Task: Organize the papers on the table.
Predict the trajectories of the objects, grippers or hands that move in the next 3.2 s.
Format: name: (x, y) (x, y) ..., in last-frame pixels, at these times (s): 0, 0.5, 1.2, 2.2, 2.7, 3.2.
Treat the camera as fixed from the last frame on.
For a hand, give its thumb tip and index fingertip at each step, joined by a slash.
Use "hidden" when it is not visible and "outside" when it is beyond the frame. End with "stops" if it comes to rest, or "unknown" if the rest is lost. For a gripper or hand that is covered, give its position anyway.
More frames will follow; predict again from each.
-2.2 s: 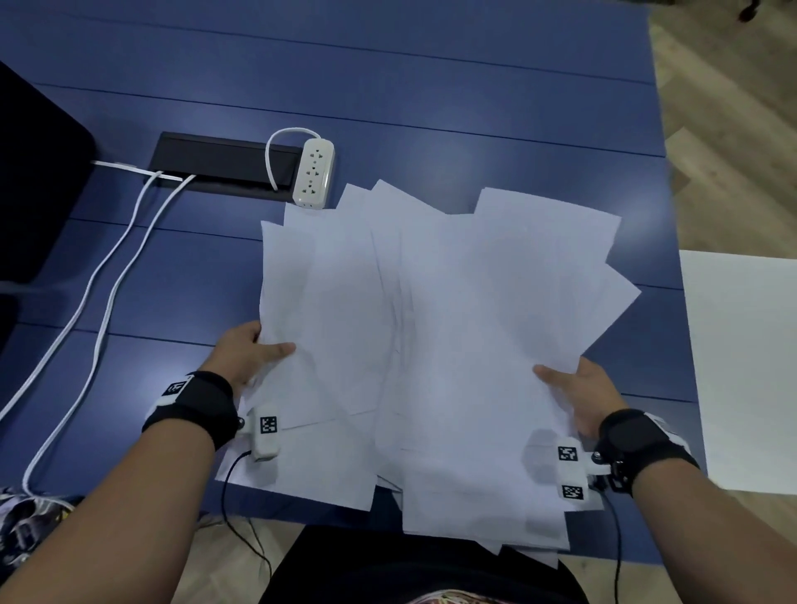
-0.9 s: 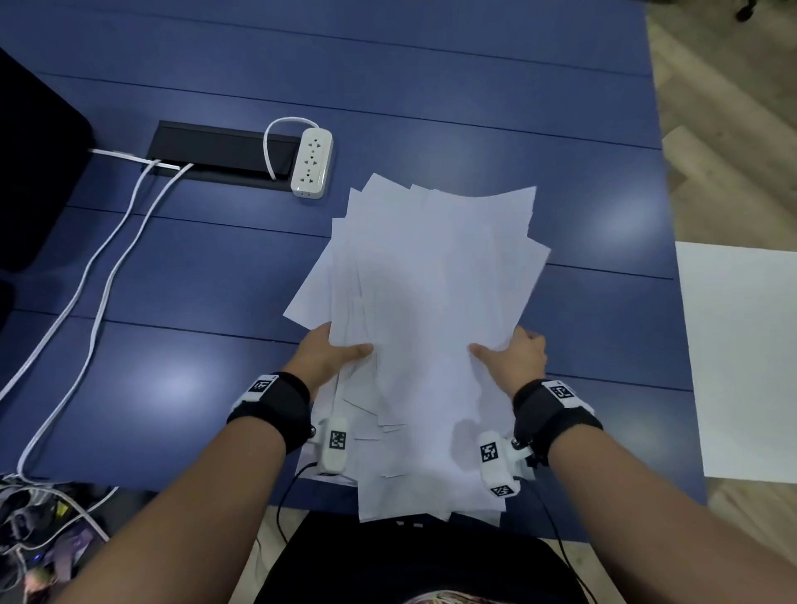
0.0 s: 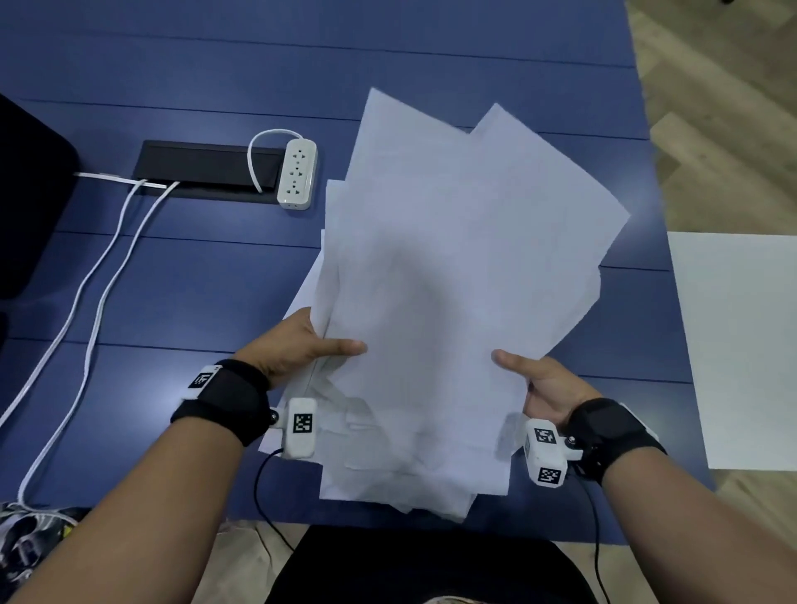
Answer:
stack of white paper sheets: (442, 305) (415, 301) (412, 303) (411, 211) (460, 179) (433, 116)
left hand: (364, 349)/(367, 332) (341, 297)/(336, 283) (358, 282)/(348, 264) (334, 250)/(338, 221) (369, 255)/(360, 213) (276, 144)/(244, 54)
right hand: (494, 359)/(480, 361) (456, 317)/(451, 328) (452, 290)/(471, 299) (472, 250)/(466, 259) (548, 200)/(531, 203) (569, 136)/(517, 147)

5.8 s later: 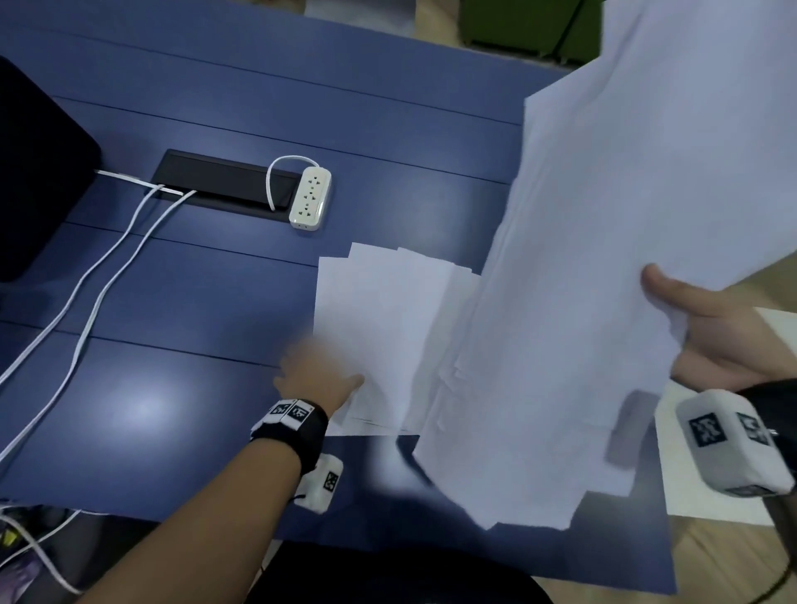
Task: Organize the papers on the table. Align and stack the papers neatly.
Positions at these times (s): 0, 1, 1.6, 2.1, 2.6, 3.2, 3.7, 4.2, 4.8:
stack of white paper sheets: (592, 274) (414, 372) (405, 369) (400, 377) (411, 336) (412, 314) (425, 290) (465, 205) (478, 205)
left hand: (365, 381)/(313, 351) (371, 344)/(316, 329) (359, 354)/(323, 339) (358, 366)/(346, 340) (349, 361)/(358, 336) (341, 364)/(364, 333) (346, 301)/(344, 277) (374, 269)/(349, 235) (362, 272)/(360, 246)
right hand: (649, 271)/(581, 278) (456, 359)/(475, 368) (450, 355)/(468, 363) (433, 363)/(444, 373) (459, 361)/(452, 364) (481, 355)/(449, 353) (484, 313)/(471, 305) (490, 309)/(497, 309) (523, 307)/(526, 294)

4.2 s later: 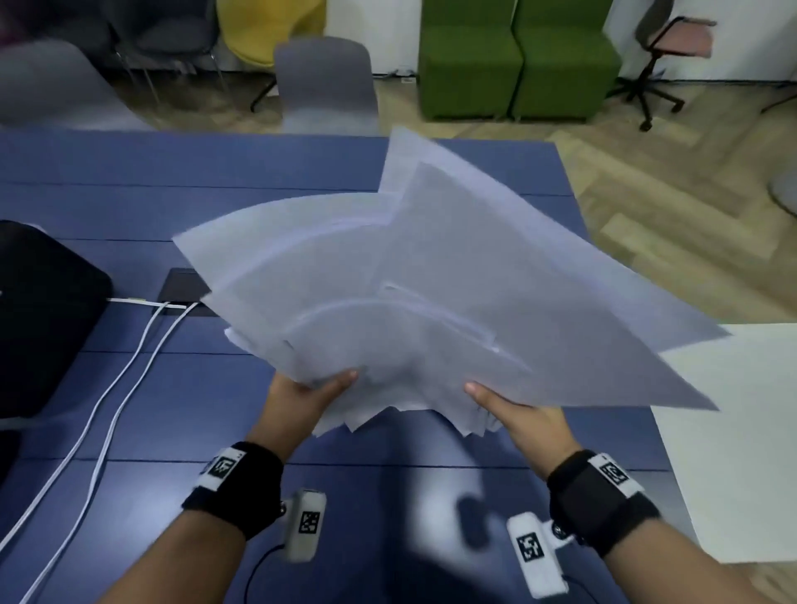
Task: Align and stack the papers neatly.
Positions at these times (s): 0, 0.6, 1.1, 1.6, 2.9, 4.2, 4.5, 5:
stack of white paper sheets: (430, 299) (441, 298) (434, 329) (434, 365) (448, 235) (425, 324) (423, 347) (428, 310)
left hand: (357, 370)/(333, 338) (347, 374)/(343, 348) (355, 369)/(348, 349) (358, 384)/(357, 353) (370, 346)/(358, 317) (358, 371)/(346, 335) (355, 374)/(344, 337) (357, 365)/(351, 333)
right hand: (469, 390)/(475, 389) (499, 383)/(499, 371) (488, 372)/(504, 392) (503, 408)/(500, 383) (489, 358)/(499, 350) (484, 382)/(484, 384) (490, 402)/(511, 409) (493, 376)/(493, 375)

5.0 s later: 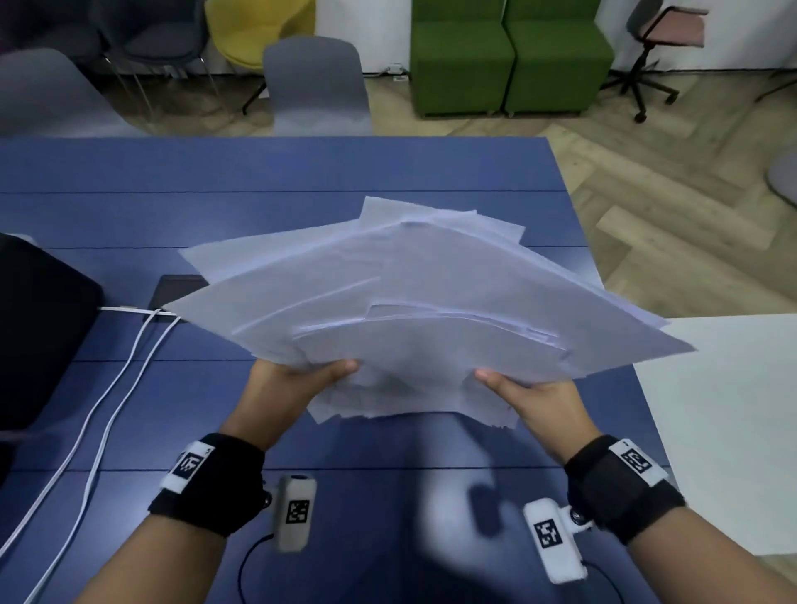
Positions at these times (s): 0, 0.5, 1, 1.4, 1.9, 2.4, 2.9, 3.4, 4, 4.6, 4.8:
stack of white paper sheets: (417, 311) (407, 343) (406, 351) (409, 363) (433, 383) (458, 384) (443, 390) (445, 397) (454, 404) (444, 399) (426, 348)
left hand: (346, 369)/(339, 337) (357, 380)/(347, 344) (363, 387)/(358, 343) (342, 374)/(337, 337) (450, 346)/(411, 193) (464, 418)/(461, 333) (441, 340)/(440, 320) (431, 387)/(427, 349) (412, 356)/(409, 353) (404, 354)/(395, 353) (374, 324)/(365, 301)
right hand: (484, 377)/(484, 376) (485, 382)/(492, 348) (482, 397)/(487, 357) (478, 394)/(482, 360) (478, 401)/(481, 368) (475, 393)/(485, 362) (474, 402)/(481, 363) (471, 401)/(480, 370) (472, 387)/(479, 383) (466, 381)/(479, 379) (503, 407)/(509, 396)

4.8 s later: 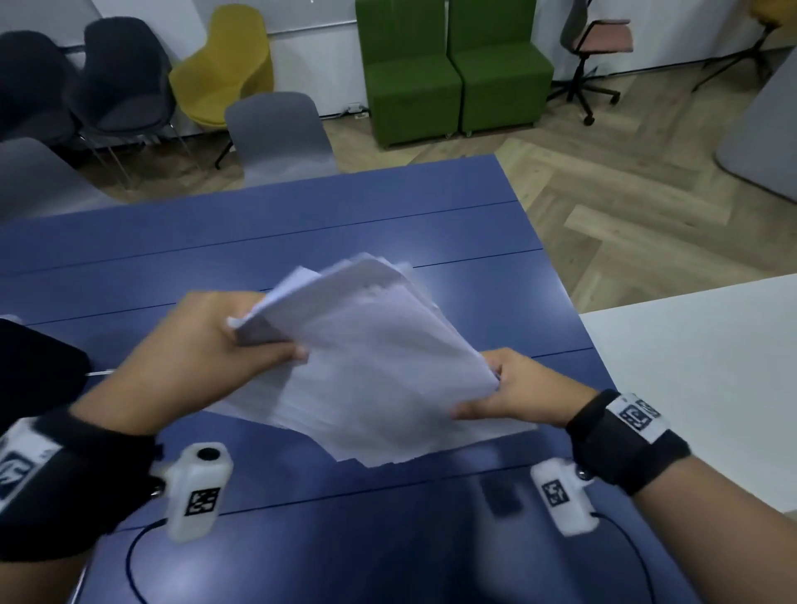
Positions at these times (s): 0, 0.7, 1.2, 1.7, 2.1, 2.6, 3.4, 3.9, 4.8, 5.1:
stack of white paper sheets: (367, 367) (376, 421) (386, 491) (395, 490) (394, 482) (403, 392) (403, 398) (394, 406) (407, 434) (412, 427)
left hand: (313, 353)/(301, 334) (256, 423)/(266, 387) (316, 487)/(310, 469) (326, 483)/(323, 476) (327, 484)/(319, 472) (316, 426)/(305, 403) (320, 442)/(311, 419) (301, 444)/(298, 423) (362, 485)/(367, 406) (380, 423)/(392, 416)
right hand: (449, 411)/(455, 400) (514, 411)/(492, 394) (451, 468)/(468, 466) (454, 467)/(461, 460) (466, 463)/(472, 457) (494, 401)/(504, 373) (487, 420)/(489, 408) (487, 419)/(489, 394) (488, 433)/(494, 430) (493, 435)/(492, 428)

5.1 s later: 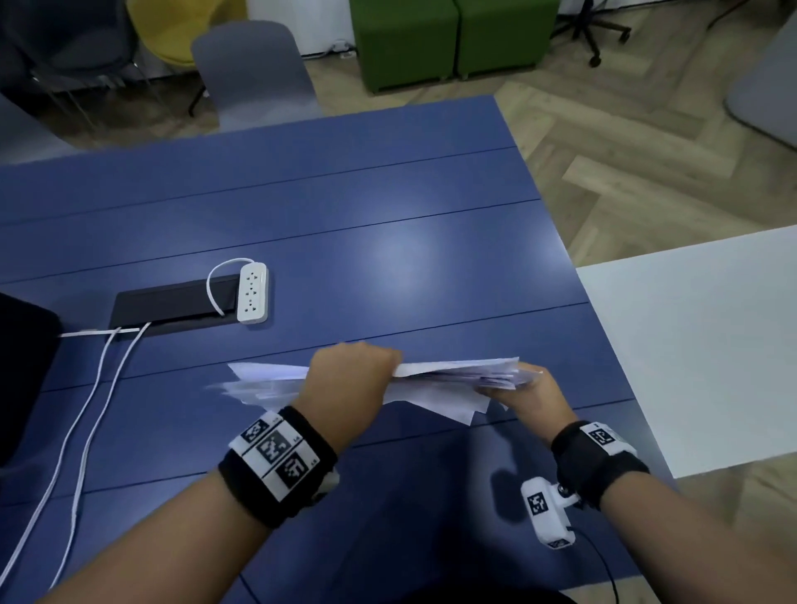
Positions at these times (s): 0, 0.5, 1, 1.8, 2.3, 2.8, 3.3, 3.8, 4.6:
stack of white paper sheets: (398, 384) (384, 309) (363, 311) (379, 324) (363, 256) (373, 312) (381, 241) (389, 301) (374, 321)
left hand: (364, 380)/(377, 373) (323, 319)/(313, 301) (300, 334)/(303, 305) (330, 340)/(323, 332) (294, 340)/(290, 308) (304, 356)/(310, 339) (311, 360)/(310, 339) (350, 361)/(337, 338) (314, 329)/(298, 296)
right hand: (482, 390)/(482, 383) (497, 352)/(490, 336) (427, 311)/(419, 299) (424, 341)/(429, 334) (463, 276)/(464, 239) (443, 363)/(425, 337) (449, 331)/(440, 312) (435, 353)/(444, 341) (433, 323)/(437, 307)

